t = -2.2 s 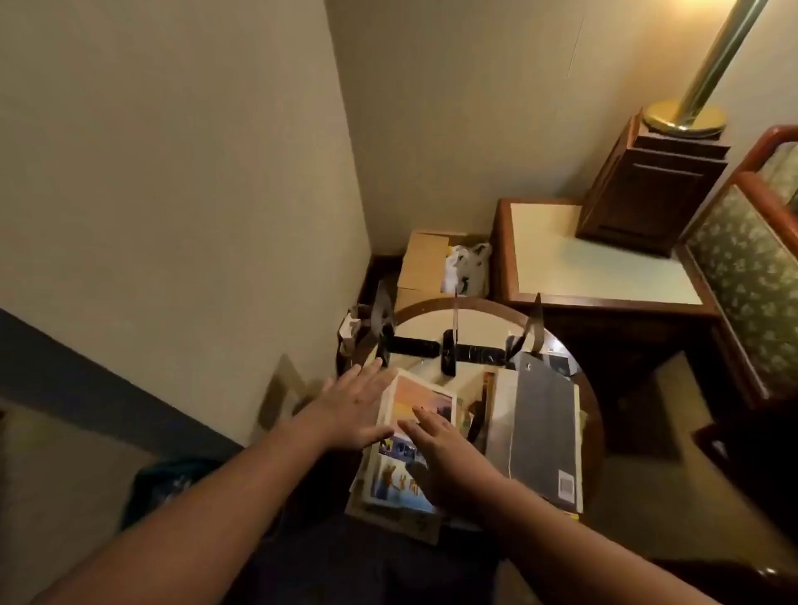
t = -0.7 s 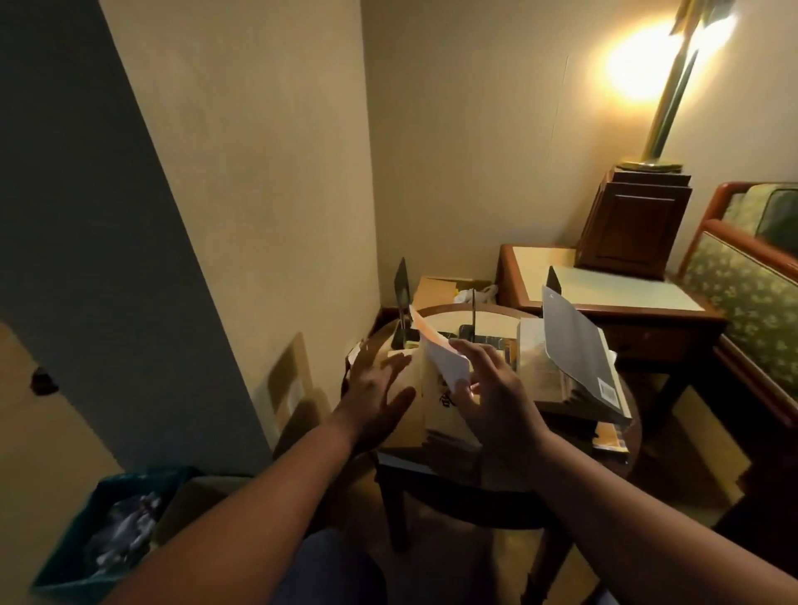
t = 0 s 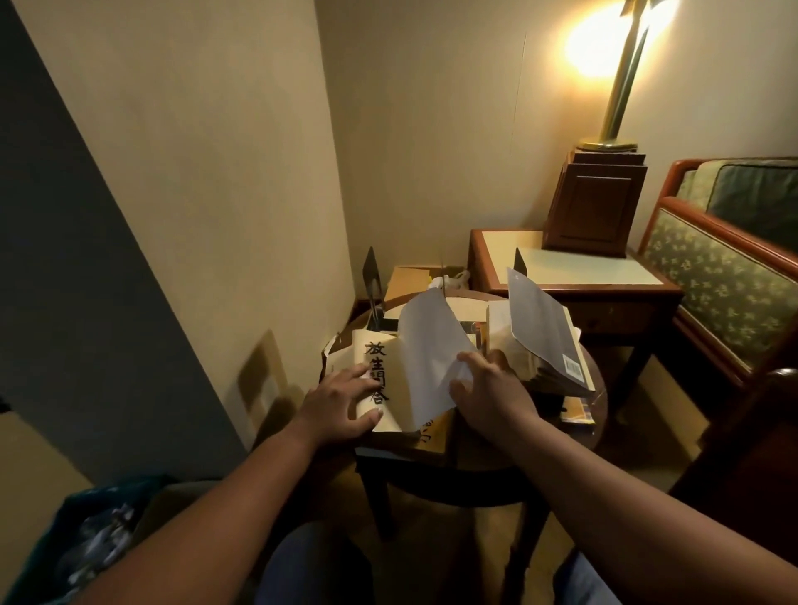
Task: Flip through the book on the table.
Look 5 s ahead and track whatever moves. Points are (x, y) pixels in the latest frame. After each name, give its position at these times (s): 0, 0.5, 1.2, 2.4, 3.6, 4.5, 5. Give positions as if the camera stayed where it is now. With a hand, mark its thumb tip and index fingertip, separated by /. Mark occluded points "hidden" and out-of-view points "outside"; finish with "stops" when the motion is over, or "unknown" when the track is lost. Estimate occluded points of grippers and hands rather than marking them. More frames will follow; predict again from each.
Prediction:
Chinese paperback with colorful blue cover: (405, 374) (402, 376) (400, 376) (399, 377) (398, 388) (399, 394) (390, 395)
left hand: (381, 409)/(379, 380) (381, 408)/(371, 369) (362, 370)/(361, 341) (378, 388)/(377, 363) (404, 396)/(399, 354) (413, 421)/(407, 364) (403, 421)/(395, 361)
right hand: (451, 381)/(454, 349) (423, 388)/(431, 361) (414, 388)/(419, 367) (423, 385)/(413, 365) (454, 397)/(454, 346) (429, 431)/(430, 391) (400, 371)/(420, 343)

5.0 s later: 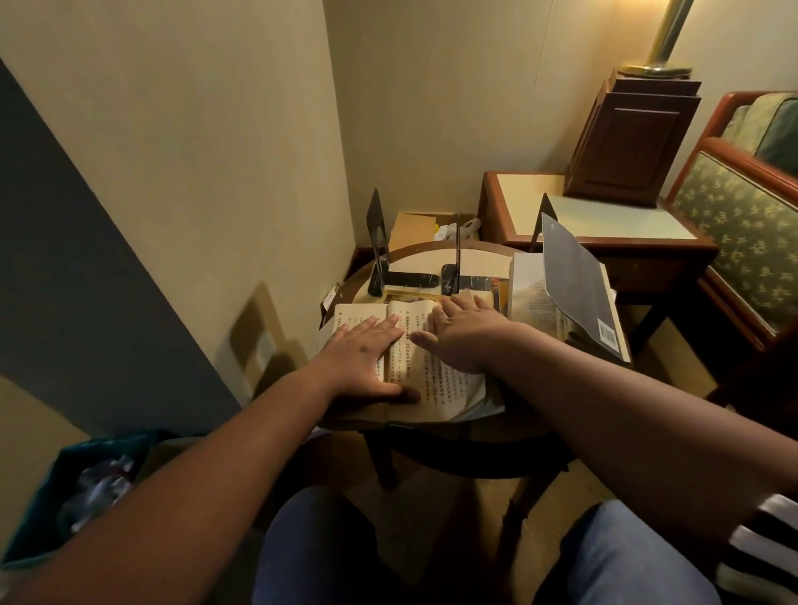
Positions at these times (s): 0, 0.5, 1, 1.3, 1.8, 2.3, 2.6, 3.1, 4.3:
Chinese paperback with colorful blue cover: (399, 362) (388, 365) (389, 364) (385, 365) (385, 364) (368, 362) (367, 357) (400, 362) (384, 362)
left hand: (413, 392)/(404, 323) (404, 396)/(395, 325) (401, 396)/(395, 325) (399, 396)/(394, 326) (399, 383)/(390, 324) (326, 351)/(317, 321) (311, 331)/(314, 315) (379, 357)/(385, 335) (361, 367)/(359, 341)
right hand: (411, 336)/(432, 303) (409, 415)/(424, 358) (407, 382)/(423, 338) (398, 347)/(418, 315) (409, 395)/(419, 344) (399, 389)/(407, 340) (397, 388)/(405, 340) (416, 390)/(423, 340) (375, 357)/(402, 351)

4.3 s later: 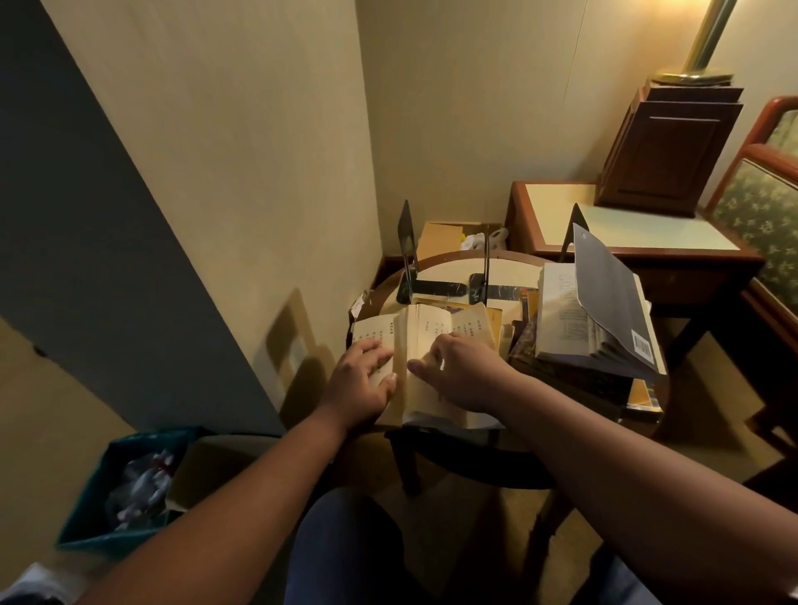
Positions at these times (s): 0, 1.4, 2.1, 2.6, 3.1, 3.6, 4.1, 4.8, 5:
Chinese paperback with colorful blue cover: (414, 368) (428, 371) (424, 372) (425, 371) (419, 373) (429, 376) (428, 371) (410, 378) (404, 377)
left hand: (392, 373)/(390, 347) (426, 394)/(421, 351) (432, 404)/(425, 347) (431, 405)/(427, 349) (429, 405)/(426, 349) (430, 406)/(427, 349) (431, 403)/(427, 347) (419, 391)/(401, 344) (392, 377)/(373, 342)
right hand: (406, 362)/(431, 358) (482, 394)/(482, 365) (467, 448)/(455, 393) (438, 402)/(443, 365) (425, 369)/(443, 326) (470, 485)/(458, 411) (425, 395)/(443, 352) (425, 374)/(439, 332) (426, 373)/(439, 333)

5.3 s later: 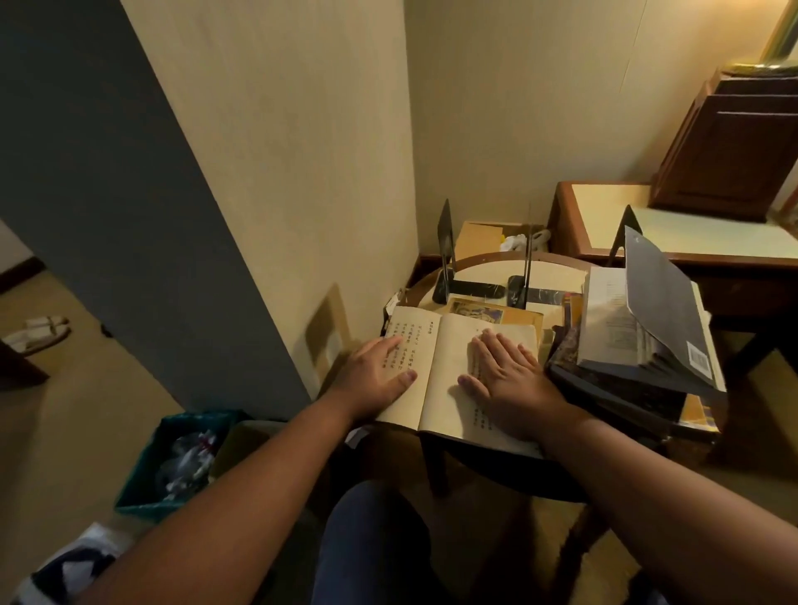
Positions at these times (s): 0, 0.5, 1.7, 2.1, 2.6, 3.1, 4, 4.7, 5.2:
Chinese paperback with colorful blue cover: (436, 373) (441, 371) (458, 370) (464, 373) (453, 378) (465, 377) (470, 374) (457, 378) (461, 378)
left hand: (413, 370)/(398, 336) (393, 332)/(398, 320) (447, 358)/(452, 339) (443, 370)/(445, 347) (438, 374)/(441, 350) (443, 369)/(442, 339) (464, 374)/(458, 339) (475, 404)/(465, 344) (473, 406)/(468, 347)
right hand: (459, 375)/(475, 333) (461, 373)/(477, 333) (476, 354)/(474, 335) (492, 364)/(483, 340) (447, 357)/(463, 354) (484, 357)/(492, 319) (497, 418)/(494, 379) (463, 363)/(485, 336) (484, 427)/(489, 376)

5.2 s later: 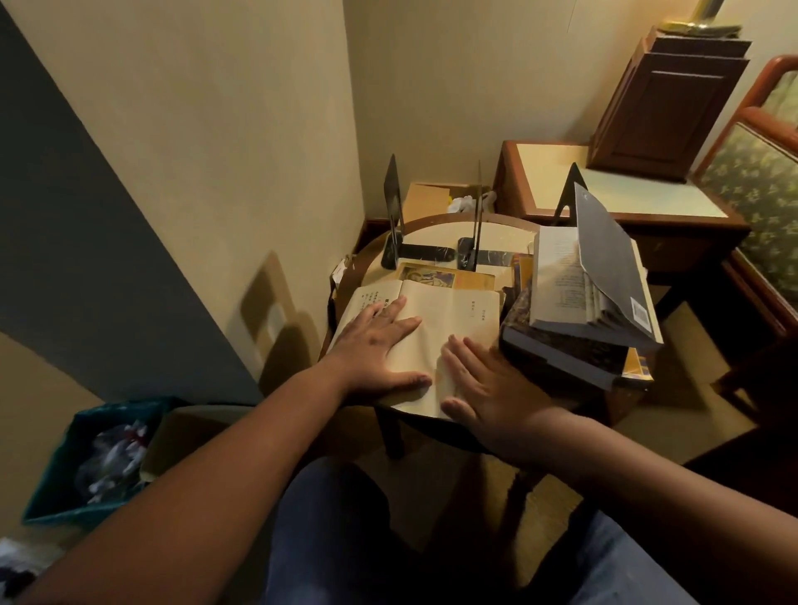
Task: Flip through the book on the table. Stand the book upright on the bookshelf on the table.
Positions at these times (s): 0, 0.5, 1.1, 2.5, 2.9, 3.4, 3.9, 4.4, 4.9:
Chinese paperback with colorful blue cover: (414, 347) (418, 348) (406, 354) (379, 344) (400, 338) (426, 338) (428, 330) (403, 336) (391, 331)
left hand: (427, 375)/(419, 314) (427, 376)/(419, 315) (421, 379)/(410, 317) (302, 318)/(299, 273) (358, 274)/(348, 220) (409, 288)/(418, 285) (398, 336)/(390, 305) (375, 319)/(369, 296) (375, 303)/(382, 282)
right hand: (440, 397)/(443, 343) (434, 383)/(444, 334) (421, 364)/(436, 313) (414, 365)/(428, 309) (387, 291)/(383, 255) (434, 272)/(438, 251) (465, 316)/(454, 283) (412, 317)/(419, 288) (400, 306)/(399, 277)

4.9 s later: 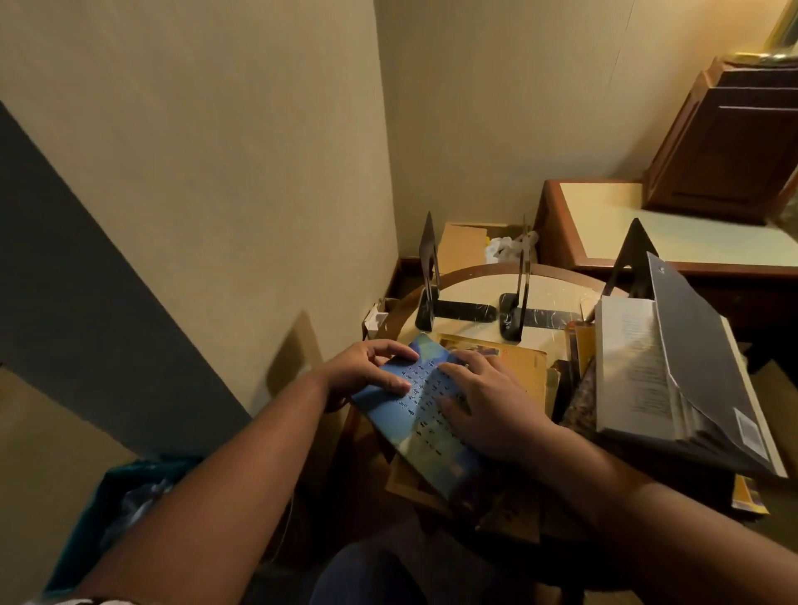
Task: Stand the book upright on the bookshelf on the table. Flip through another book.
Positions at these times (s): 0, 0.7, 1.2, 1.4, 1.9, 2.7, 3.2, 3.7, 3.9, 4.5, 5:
Chinese paperback with colorful blue cover: (426, 422) (379, 398) (436, 241) (447, 225) (463, 247) (486, 256) (543, 277) stops
gray paperback with barcode: (683, 374) (683, 374) (683, 374) (683, 374) (683, 374) (683, 374) (683, 374) (685, 372) (691, 378) (672, 327) (452, 361)
left hand: (409, 391)/(417, 361) (350, 322)/(356, 273) (394, 214)/(400, 176) (411, 210)/(416, 177) (435, 234)/(435, 211) (456, 249)/(457, 220) (521, 400)/(516, 365) (525, 403)/(517, 367) (526, 402)/(515, 367) (542, 291)/(535, 254) (416, 368)/(404, 333)
right hand: (437, 396)/(436, 358) (437, 443)/(450, 383) (441, 447)/(444, 382) (443, 442)/(442, 377) (435, 428)/(450, 418) (456, 437)/(452, 385) (736, 309)/(724, 304) (689, 375)/(719, 351) (706, 395)/(736, 360) (714, 347)/(726, 278) (482, 370)/(485, 311)

